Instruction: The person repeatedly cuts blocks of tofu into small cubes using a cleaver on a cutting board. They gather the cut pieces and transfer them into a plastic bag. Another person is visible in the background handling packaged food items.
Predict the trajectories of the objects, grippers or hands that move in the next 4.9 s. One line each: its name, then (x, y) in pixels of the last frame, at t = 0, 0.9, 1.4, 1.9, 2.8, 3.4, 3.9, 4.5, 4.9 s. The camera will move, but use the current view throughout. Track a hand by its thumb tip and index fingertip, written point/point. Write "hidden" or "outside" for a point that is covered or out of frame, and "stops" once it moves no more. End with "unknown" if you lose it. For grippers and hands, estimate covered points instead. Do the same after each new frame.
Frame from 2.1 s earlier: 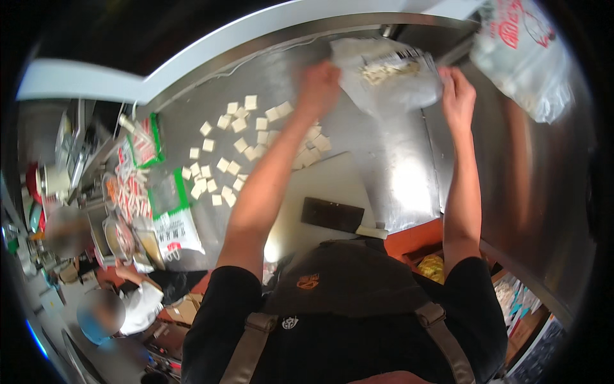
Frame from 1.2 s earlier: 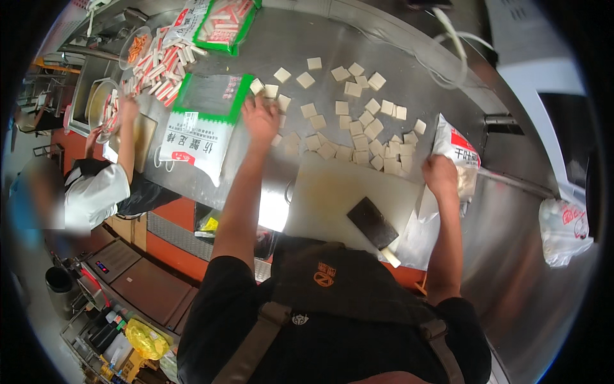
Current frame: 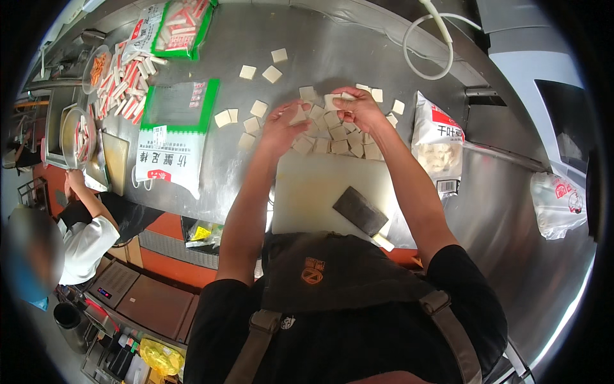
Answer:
stack of white tofu slices: hidden (307, 138) (309, 127) (320, 130) (325, 180) (325, 191) (322, 187) stops
left hand: (294, 106)/(300, 102) (304, 127)/(311, 119) (320, 127)/(321, 116) (325, 129)/(326, 119) (332, 185)/(323, 161) (322, 197)/(319, 175) (317, 197)/(319, 175) (322, 201)/(323, 188) (322, 188)/(313, 175)
right hand: (335, 102)/(333, 97) (322, 126)/(324, 111) (365, 107)/(370, 99) (340, 130)/(334, 119) (331, 190)/(327, 164) (326, 198)/(321, 174) (326, 196)/(328, 179) (323, 203)/(325, 195) (318, 199)/(322, 182)

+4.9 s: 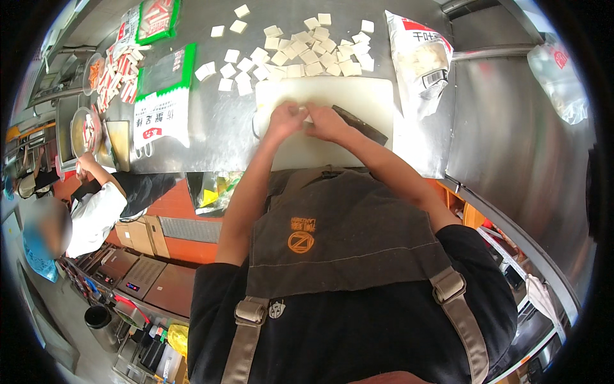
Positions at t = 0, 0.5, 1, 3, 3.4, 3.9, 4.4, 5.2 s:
cleaver with pale handle: (363, 127) (363, 127) (356, 133) (311, 113) (366, 112) (362, 117) (395, 144) (376, 136)
stack of white tofu slices: (305, 115) (306, 116) (306, 113) (306, 114) (345, 113) stops
left hand: (307, 115)/(299, 107) (303, 123)/(301, 111) (307, 124)/(296, 99) (310, 115)/(299, 117) (342, 112)/(332, 108) (343, 93)/(356, 95) (345, 99)/(346, 96) (355, 58)/(359, 41)
right hand: (306, 128)/(307, 110) (312, 118)/(309, 111) (371, 159)/(367, 133) (336, 138)/(340, 137) (374, 138)/(373, 141) (372, 140)/(369, 142) (412, 178)/(410, 162) (393, 161)/(388, 142)

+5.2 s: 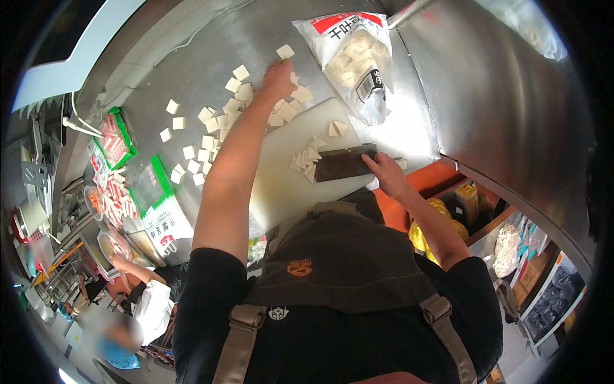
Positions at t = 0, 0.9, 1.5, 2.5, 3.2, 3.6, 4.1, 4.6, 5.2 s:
cleaver with pale handle: (347, 162) (342, 174) stops
stack of white tofu slices: hidden (270, 162) (273, 164) (278, 138) (263, 166) (276, 167) (279, 181) (279, 178) (281, 175)
left hand: (294, 87)/(289, 68) (263, 155)/(275, 140) (277, 159)/(280, 149) (282, 132)/(280, 124) (272, 159)/(266, 148) (287, 168)/(276, 151) (280, 187)/(268, 165) (281, 184)/(271, 174) (277, 181)/(274, 173)
right hand: (379, 171)/(365, 156) (282, 169)/(259, 150) (287, 166)/(293, 161) (294, 127)/(294, 120) (287, 122)/(285, 115) (297, 171)/(289, 164) (307, 170)/(300, 157) (285, 181)/(277, 171) (287, 177)/(276, 165)

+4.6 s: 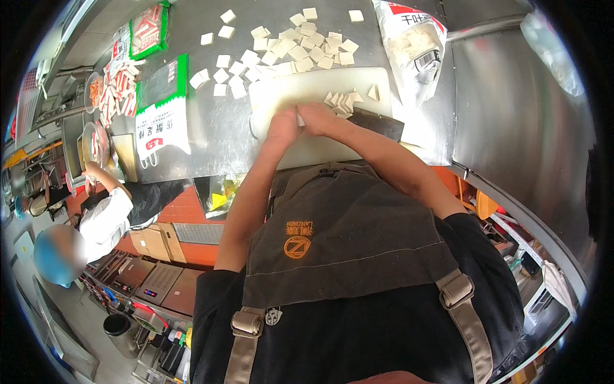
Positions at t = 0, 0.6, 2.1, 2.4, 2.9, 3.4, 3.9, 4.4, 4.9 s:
cleaver with pale handle: (378, 126) (378, 126) (327, 112) (298, 117) (298, 117) (299, 116) (304, 118) (331, 108) (352, 104)
left hand: (300, 127)/(294, 113) (297, 123)/(297, 114) (297, 124)/(284, 120) (298, 122)/(293, 125) (302, 120)/(295, 126) (304, 121)/(296, 124) (305, 122)/(296, 125) (310, 116)/(300, 115) (334, 82)/(342, 85)
right hand: (306, 124)/(301, 113) (309, 121)/(303, 107) (359, 138)/(363, 137) (338, 134)/(342, 133) (339, 133)/(342, 131) (340, 133)/(343, 133) (337, 134)/(341, 134) (350, 133)/(357, 137) (365, 130)/(368, 136)

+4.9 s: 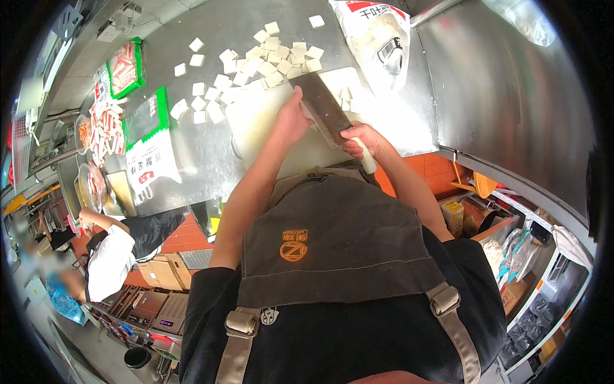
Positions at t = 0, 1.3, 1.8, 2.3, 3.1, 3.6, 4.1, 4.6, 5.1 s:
cleaver with pale handle: (322, 109) (329, 146) (323, 146) stops
stack of white tofu slices: hidden hidden (272, 44) (251, 73) (238, 96) (239, 89) (250, 85) (250, 96) (274, 111)
left hand: (302, 91)/(311, 92) (272, 56)/(274, 43) (270, 46)/(271, 39) (244, 72)/(249, 64) (238, 85)/(239, 80) (245, 78)/(245, 74) (252, 75)/(250, 70) (254, 89)/(254, 85) (275, 105)/(273, 103)
right hand: (341, 132)/(346, 137) (359, 135)/(351, 122) (320, 35)/(319, 24) (288, 47)/(289, 42) (263, 52)/(258, 49) (276, 37)/(272, 31) (264, 77)/(259, 74) (274, 43)/(270, 37) (285, 111)/(278, 109)

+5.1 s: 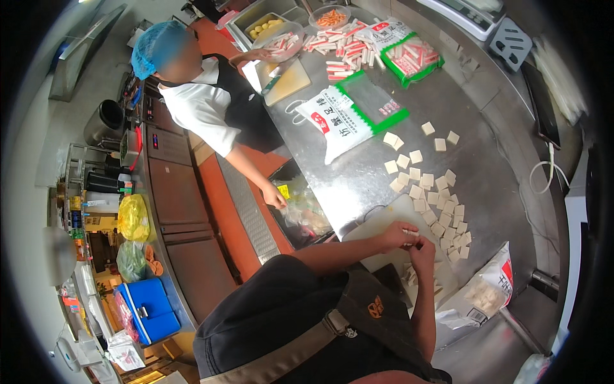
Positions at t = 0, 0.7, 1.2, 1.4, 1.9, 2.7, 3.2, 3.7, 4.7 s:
cleaver with pale handle: (391, 282) (391, 282) (391, 282) (391, 282) (391, 282) (391, 282) (391, 289) (393, 291) (406, 239)
stack of white tofu slices: (411, 235) (400, 263) (401, 265) (399, 260) (398, 231) (402, 236) (404, 241) (401, 235) (400, 236)
left hand: (417, 238)/(417, 231) (406, 265)/(414, 263) (400, 259)/(411, 263) (400, 254)/(411, 260) (397, 245)/(409, 227) (393, 238)/(403, 229) (396, 242)/(414, 240) (394, 238)/(407, 221) (400, 241)/(389, 239)
right hand: (413, 245)/(413, 239) (388, 266)/(405, 251) (389, 266)/(399, 256) (388, 260)/(398, 250) (402, 237)/(408, 226) (398, 243)/(411, 231) (389, 320)/(402, 307) (385, 320)/(395, 310) (409, 270)/(413, 271)

